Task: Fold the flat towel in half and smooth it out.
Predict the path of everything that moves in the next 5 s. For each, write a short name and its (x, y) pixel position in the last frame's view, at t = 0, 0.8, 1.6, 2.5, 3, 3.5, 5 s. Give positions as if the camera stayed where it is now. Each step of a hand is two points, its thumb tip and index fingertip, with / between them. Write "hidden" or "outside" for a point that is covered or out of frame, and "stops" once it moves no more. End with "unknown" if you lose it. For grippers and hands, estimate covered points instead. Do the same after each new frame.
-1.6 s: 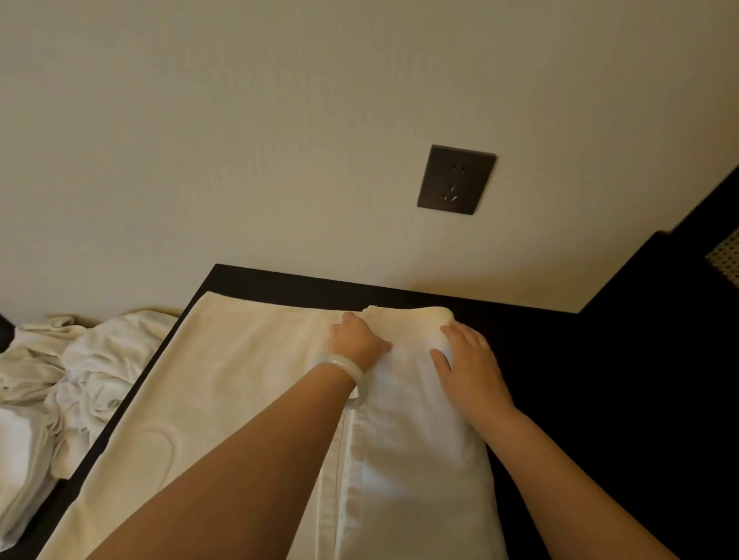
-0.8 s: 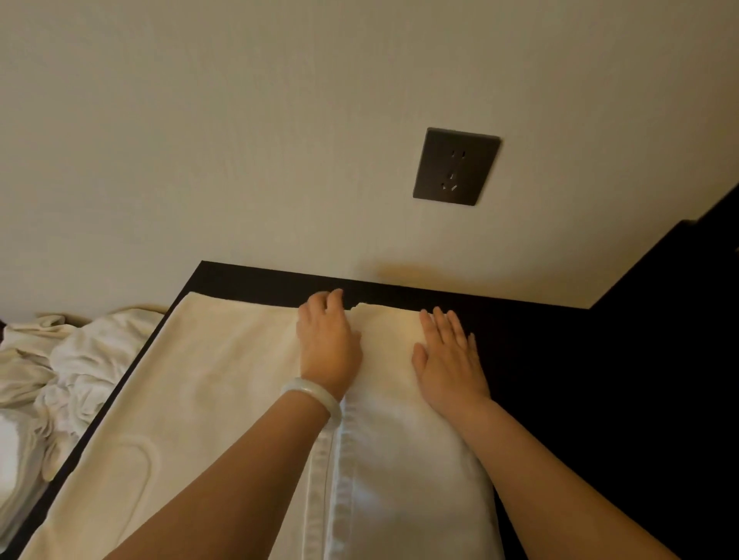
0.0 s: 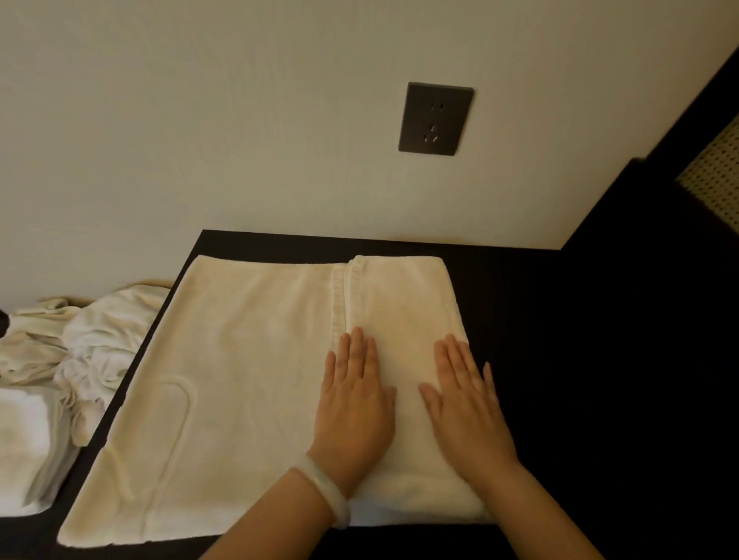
white towel with pocket seam: (294, 393) (285, 396) (285, 396) (304, 392) (305, 388) (311, 386) (381, 396)
left hand: (390, 376)/(365, 329) (387, 453)/(351, 460) (397, 438)/(391, 381) (388, 369)/(381, 325) (293, 359)/(290, 322) (183, 365)/(142, 360) (391, 420)/(397, 361)
right hand: (425, 382)/(445, 338) (452, 442)/(467, 396) (448, 456)/(470, 410) (409, 303)/(422, 275) (373, 332)/(394, 297) (336, 369)/(362, 326) (434, 361)/(441, 333)

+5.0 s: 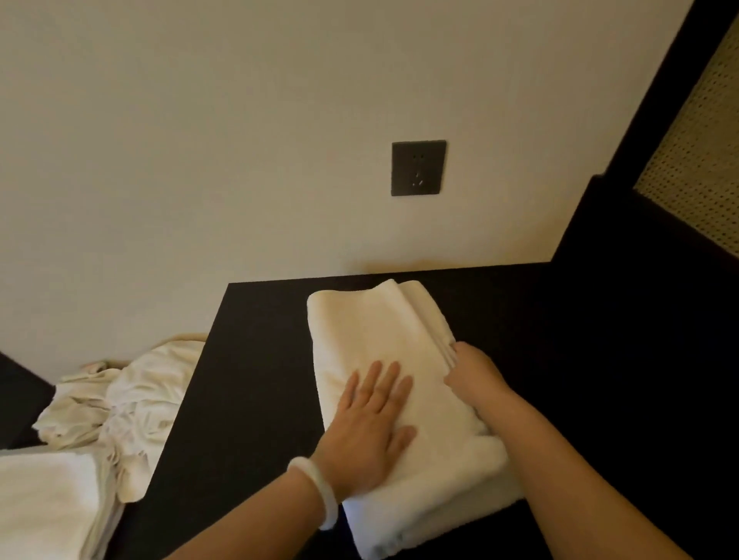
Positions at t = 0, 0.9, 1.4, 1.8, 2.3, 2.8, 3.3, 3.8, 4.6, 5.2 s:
white towel with pocket seam: (404, 410) (363, 420) (363, 405) (365, 405) (372, 397) (389, 390) (378, 386) (386, 390) (366, 400) (356, 402)
left hand: (416, 426)/(414, 373) (276, 379)/(269, 367) (265, 331)/(259, 327) (262, 340)/(273, 341) (260, 338)/(266, 335) (239, 372)/(237, 362) (253, 435)/(244, 434) (259, 427)/(247, 400) (405, 353)/(400, 318) (465, 355)/(467, 322)
right hand: (448, 373)/(451, 348) (450, 350)/(458, 352) (455, 330)/(463, 338) (448, 324)/(448, 333) (381, 339)/(382, 314) (263, 382)/(256, 349) (255, 378)/(256, 344) (259, 374)/(264, 338) (419, 350)/(414, 325) (466, 321)/(472, 330)

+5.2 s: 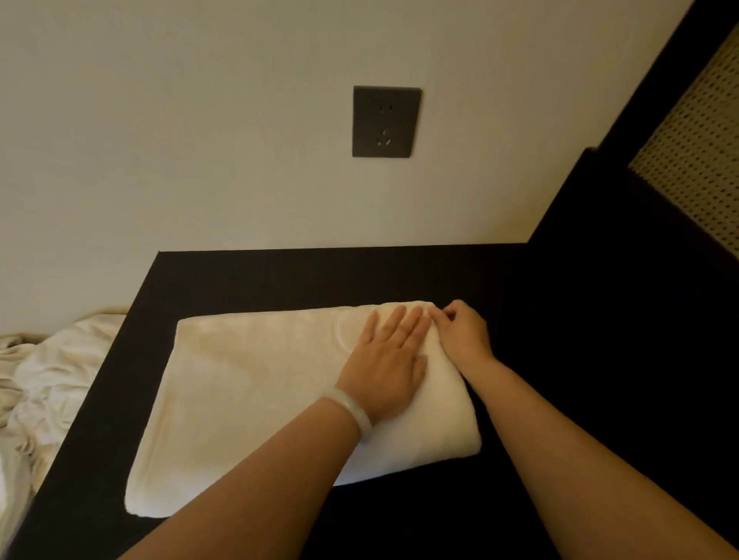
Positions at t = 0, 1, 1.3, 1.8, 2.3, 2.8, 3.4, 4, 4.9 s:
white towel with pocket seam: (300, 398) (298, 398) (305, 399) (311, 398) (313, 397) (311, 400) (310, 406) (209, 425) outside
left hand: (426, 351)/(431, 312) (429, 355)/(431, 315) (364, 352)/(363, 311) (295, 363)/(281, 316) (304, 329)/(300, 297) (206, 338)/(190, 307) (174, 401)/(152, 384) (79, 408)/(93, 416) outside
right hand: (432, 308)/(437, 318) (458, 363)/(466, 356) (416, 363)/(432, 328) (362, 351)/(368, 309) (329, 322)/(328, 290) (390, 307)/(410, 278) (446, 347)/(471, 331) (328, 334)/(350, 331) outside

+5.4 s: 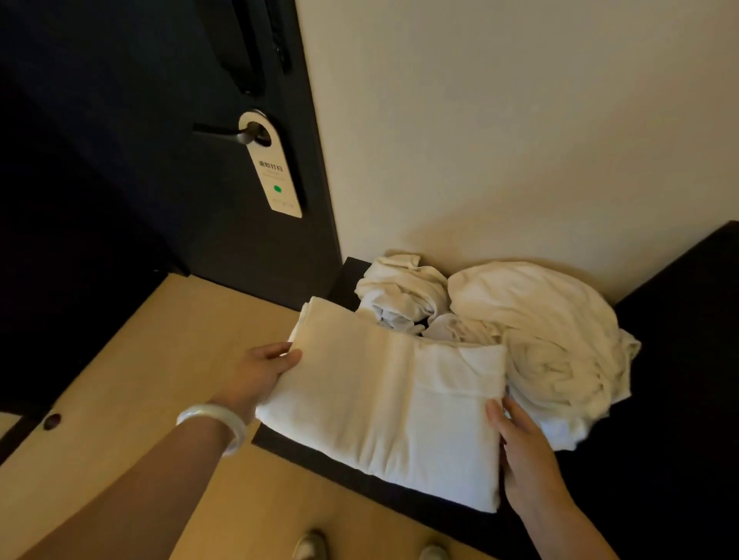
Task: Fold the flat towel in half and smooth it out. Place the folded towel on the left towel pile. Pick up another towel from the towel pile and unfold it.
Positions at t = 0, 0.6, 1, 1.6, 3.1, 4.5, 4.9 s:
white towel with pocket seam: (390, 404) (356, 387) (357, 387) (366, 386) hidden hidden hidden
loose white robe-like towel: (548, 341) (548, 341) (548, 341) (548, 341) hidden outside outside
left hand: (301, 351)/(302, 348) (288, 348)/(290, 343) (287, 375)/(283, 358) (477, 354)/(461, 312) unknown
right hand: (484, 401)/(484, 390) (454, 392)/(452, 390) (455, 408)/(464, 405) (556, 361)/(578, 344) unknown

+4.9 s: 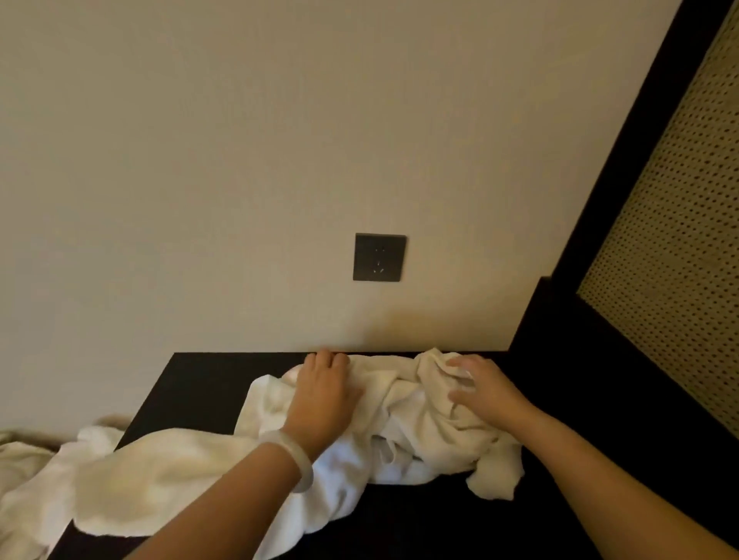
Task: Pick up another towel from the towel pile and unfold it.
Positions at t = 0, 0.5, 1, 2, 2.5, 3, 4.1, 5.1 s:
loose white robe-like towel: (358, 433) (373, 424) (365, 379) (341, 415) (345, 429) (371, 406) (345, 416) (370, 416)
left hand: (357, 382)/(343, 363) (374, 345)/(374, 342) (243, 288)/(253, 284) (246, 366)/(233, 360) (386, 396)/(392, 359) (332, 331)/(330, 351) (262, 329)/(264, 343) (370, 317)/(384, 325)
right hand: (447, 394)/(448, 362) (413, 375)/(416, 354) (481, 336)/(487, 335) (454, 416)/(465, 410) (433, 378)/(426, 369) (454, 331)/(451, 329) (485, 386)/(479, 379) (402, 292)/(402, 327)

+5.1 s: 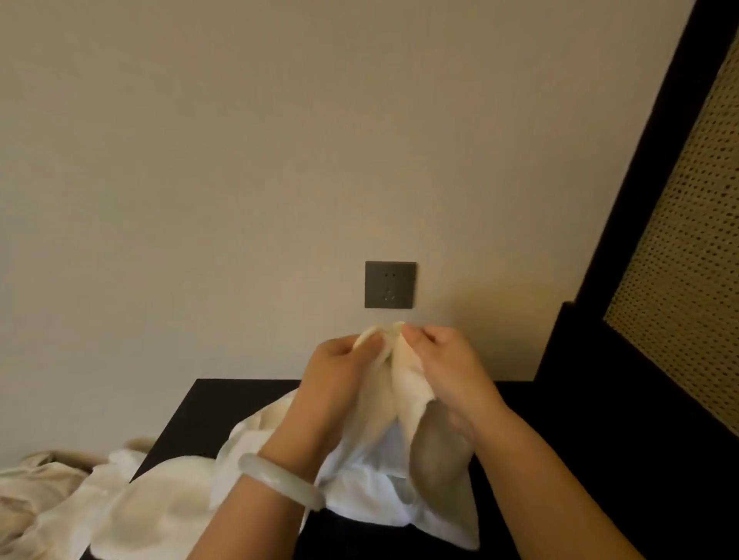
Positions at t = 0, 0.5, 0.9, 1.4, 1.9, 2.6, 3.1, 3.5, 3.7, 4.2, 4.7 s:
loose white robe-like towel: (369, 450) (341, 471) (358, 456) (350, 465) (380, 329) (351, 411) (356, 408) (365, 428) (357, 425) (352, 470) (318, 471)
left hand: (372, 346)/(384, 355) (368, 418)/(374, 403) (347, 418)/(342, 434) (356, 410)/(330, 423) (325, 211)/(318, 240) (352, 279)/(373, 280) (290, 369)/(278, 374) (286, 354)/(284, 377) (289, 336)/(292, 356) (358, 370)/(365, 338) (416, 470)/(401, 428)
right hand: (404, 321)/(407, 356) (378, 378)/(373, 385) (470, 342)/(471, 350) (440, 364)/(443, 368) (485, 170)/(489, 161) (368, 280)/(380, 266) (454, 249)/(448, 238) (453, 286)/(443, 276) (437, 293)/(429, 294) (377, 372)/(369, 354) (425, 449)/(420, 453)

